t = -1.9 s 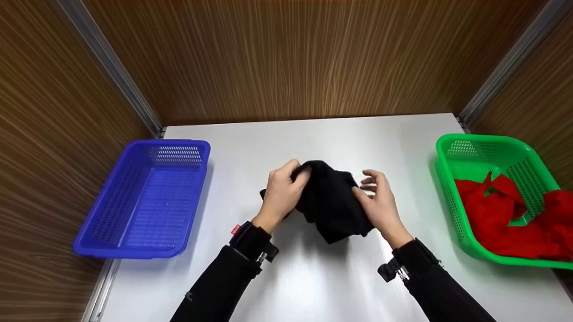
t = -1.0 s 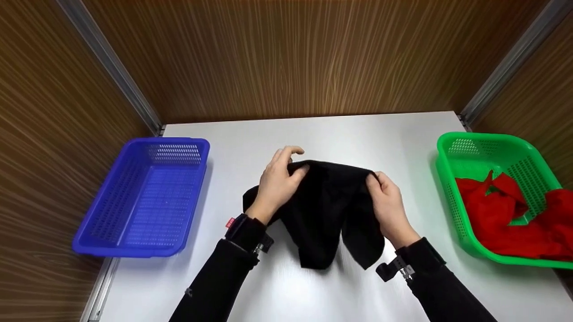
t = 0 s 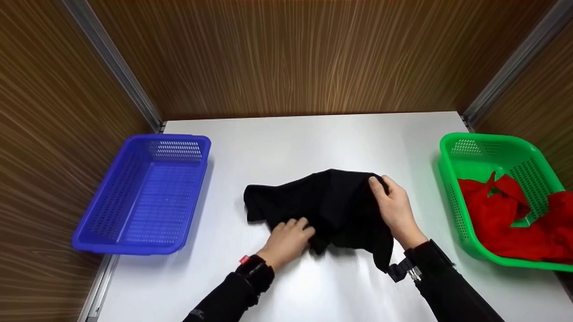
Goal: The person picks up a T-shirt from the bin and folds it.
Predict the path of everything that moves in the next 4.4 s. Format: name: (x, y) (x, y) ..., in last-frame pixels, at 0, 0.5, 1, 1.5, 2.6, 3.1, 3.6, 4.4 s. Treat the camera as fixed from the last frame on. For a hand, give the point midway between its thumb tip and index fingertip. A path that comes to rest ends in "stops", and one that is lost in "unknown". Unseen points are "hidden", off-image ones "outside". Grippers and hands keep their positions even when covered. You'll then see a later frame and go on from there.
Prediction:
black T-shirt: (327, 209) (333, 201) (331, 235) (319, 231) (321, 228) (323, 229) (332, 228) (331, 223)
left hand: (314, 231) (292, 174) (309, 229) (291, 223) (288, 165) (314, 183) (285, 215) (276, 219)
right hand: (378, 183) (393, 187) (370, 209) (362, 208) (369, 186) (345, 181) (377, 161) (403, 163)

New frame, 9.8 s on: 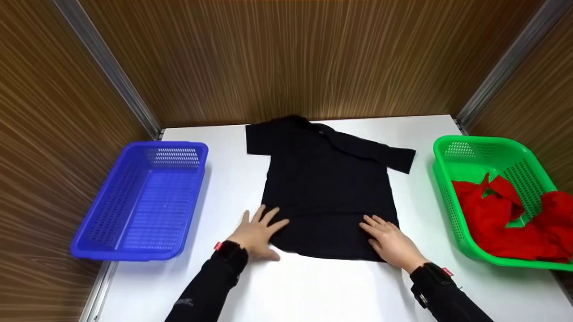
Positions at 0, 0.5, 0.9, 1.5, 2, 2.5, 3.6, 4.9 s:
black T-shirt: (329, 188) (327, 188) (326, 190) (308, 193) (305, 199) (316, 196) (306, 202) (308, 202)
left hand: (290, 231) (272, 214) (308, 225) (300, 212) (307, 232) (286, 209) unknown
right hand: (370, 230) (367, 232) (366, 231) (325, 251) (375, 210) (379, 232) (364, 211) (380, 240)

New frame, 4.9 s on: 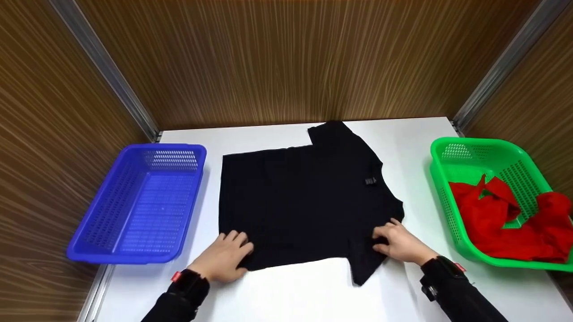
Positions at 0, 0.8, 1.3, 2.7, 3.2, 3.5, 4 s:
black T-shirt: (306, 204) (308, 199) (310, 198) (309, 191) (308, 191) (307, 192) (308, 201)
left hand: (253, 257) (235, 231) (231, 219) (233, 199) (233, 197) (252, 214) (252, 230)
right hand: (379, 241) (389, 234) (392, 218) (388, 174) (386, 178) (380, 210) (380, 215)

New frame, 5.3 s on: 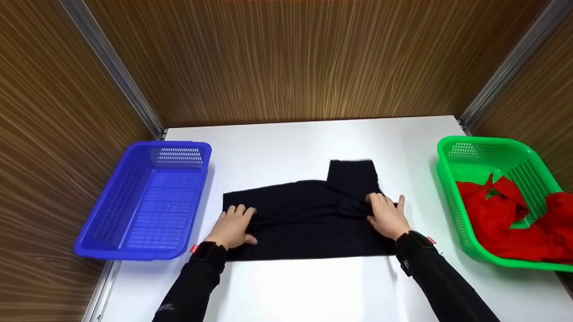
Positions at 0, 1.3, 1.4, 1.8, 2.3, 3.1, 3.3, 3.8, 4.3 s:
black T-shirt: (312, 220) (316, 230) stops
left hand: (261, 225) (259, 225) (261, 224) (264, 209) (253, 198) (251, 200) stops
right hand: (373, 206) (380, 192) (380, 192) (379, 199) (373, 184) (380, 185) (383, 185) (384, 194) (375, 193)

